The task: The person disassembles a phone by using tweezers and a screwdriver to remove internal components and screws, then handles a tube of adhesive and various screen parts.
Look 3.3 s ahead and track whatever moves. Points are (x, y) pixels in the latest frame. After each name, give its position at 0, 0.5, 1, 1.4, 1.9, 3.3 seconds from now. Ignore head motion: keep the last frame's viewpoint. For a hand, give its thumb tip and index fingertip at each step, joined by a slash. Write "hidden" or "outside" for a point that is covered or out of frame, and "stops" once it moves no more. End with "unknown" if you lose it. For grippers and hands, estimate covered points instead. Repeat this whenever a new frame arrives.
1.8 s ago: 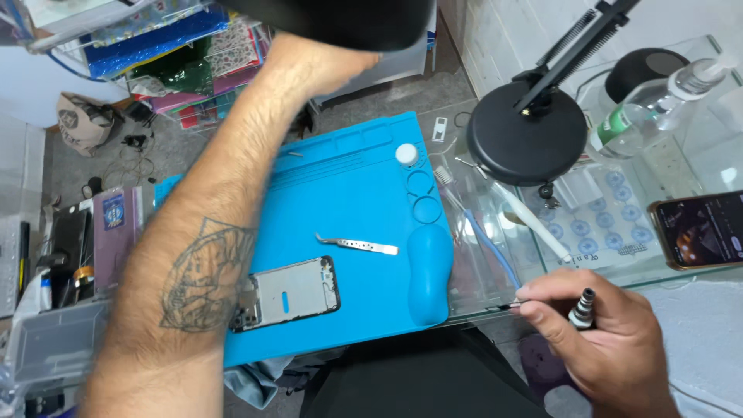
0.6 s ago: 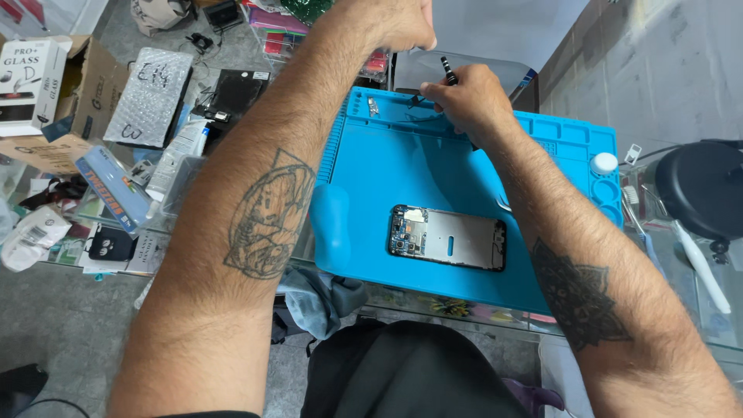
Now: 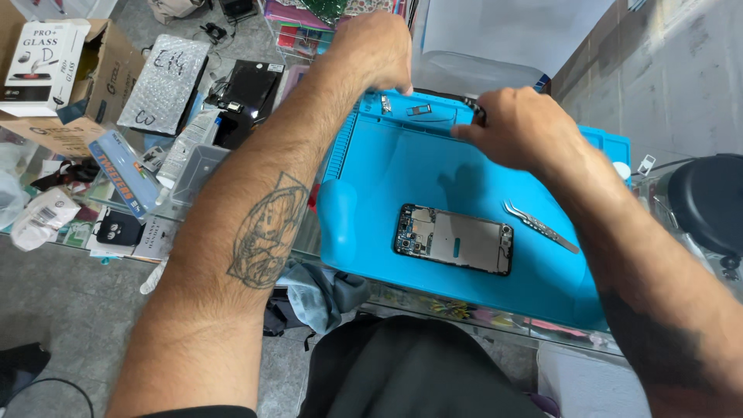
black and silver precision screwdriver: (477, 111) (630, 380) outside outside outside (605, 396)
white SIM card tray: (647, 165) (647, 165) (647, 165) (647, 165) (654, 155) (584, 120)
left hand: (416, 102)/(397, 74) (446, 97)/(443, 92) (625, 163)/(630, 133) (630, 162)/(625, 153) (646, 154)/(620, 152) (547, 115)/(559, 125)
right hand: (455, 137)/(494, 142) (589, 394)/(581, 389) outside outside outside (571, 393)/(554, 392)

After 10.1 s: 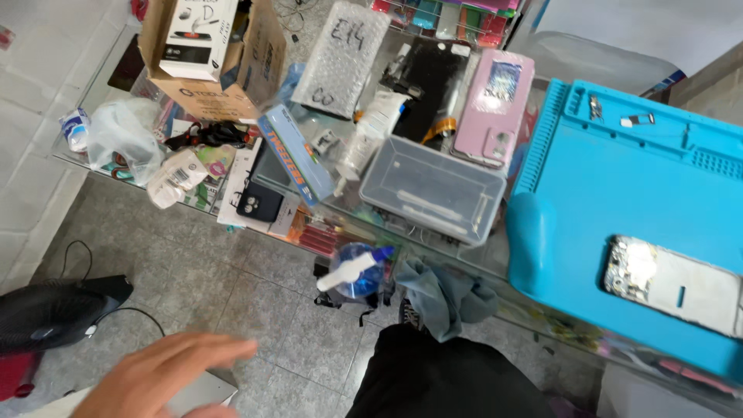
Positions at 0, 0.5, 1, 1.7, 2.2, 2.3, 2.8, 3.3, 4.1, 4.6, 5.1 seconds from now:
black and silver precision screwdriver: hidden (660, 184) (653, 200) hidden hidden hidden hidden hidden (625, 197) (625, 197) hidden
B-7000 adhesive tube: (369, 134) (369, 134) (369, 134) (369, 134) (367, 143) (365, 142) (263, 162) (250, 261) (320, 250) (309, 249) (309, 249)

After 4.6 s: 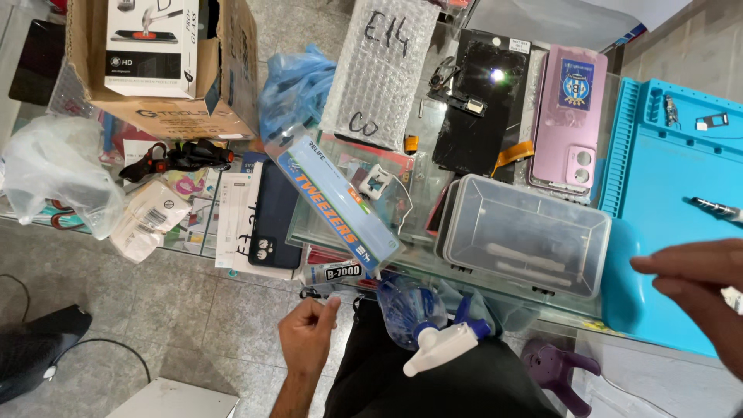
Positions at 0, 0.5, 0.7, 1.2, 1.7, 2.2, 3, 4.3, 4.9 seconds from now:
left hand: (338, 305)/(329, 332) (351, 330)/(332, 352) (347, 344)/(327, 365) (329, 363)/(326, 386) (333, 347)/(331, 368) (327, 349)/(324, 371) (329, 354)/(331, 375) stops
right hand: (660, 285)/(638, 259) (488, 126)/(457, 110) (473, 120)/(459, 121) (482, 148)/(493, 36) (538, 76)/(528, 40) (509, 113)/(494, 34) (475, 66)/(457, 53) (453, 76)/(429, 54) (466, 69)/(450, 82)

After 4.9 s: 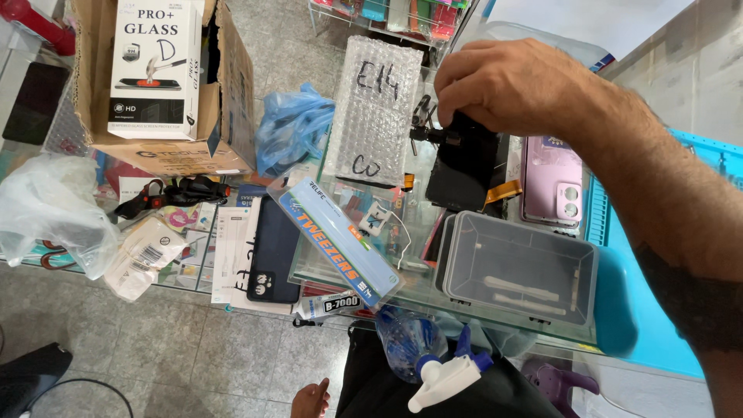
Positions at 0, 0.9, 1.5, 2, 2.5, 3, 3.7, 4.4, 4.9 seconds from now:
small black phone speaker module: (439, 136) (459, 121) hidden hidden (488, 135) stops
right hand: (459, 111)/(444, 123) (473, 142)/(474, 113) (492, 170)/(439, 153) (476, 165)/(447, 160) (473, 122)/(462, 119) (457, 112)/(441, 124) (457, 117)/(431, 123) (445, 110)/(452, 117) (472, 106)/(455, 100)

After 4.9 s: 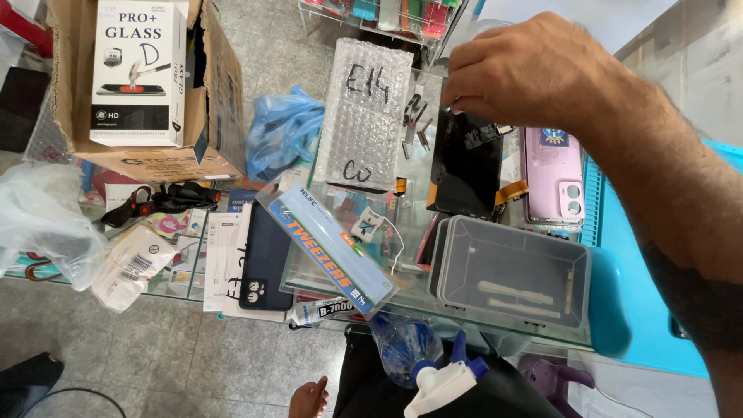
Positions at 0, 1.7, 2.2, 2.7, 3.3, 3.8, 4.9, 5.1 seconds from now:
black and silver precision screwdriver: hidden (696, 235) (696, 235) (696, 235) (701, 233) outside outside outside
small metal screwdriver bit: (448, 108) (596, 95) outside outside outside outside outside outside
right hand: (464, 107)/(448, 102) (601, 113)/(614, 95) outside outside outside outside outside outside

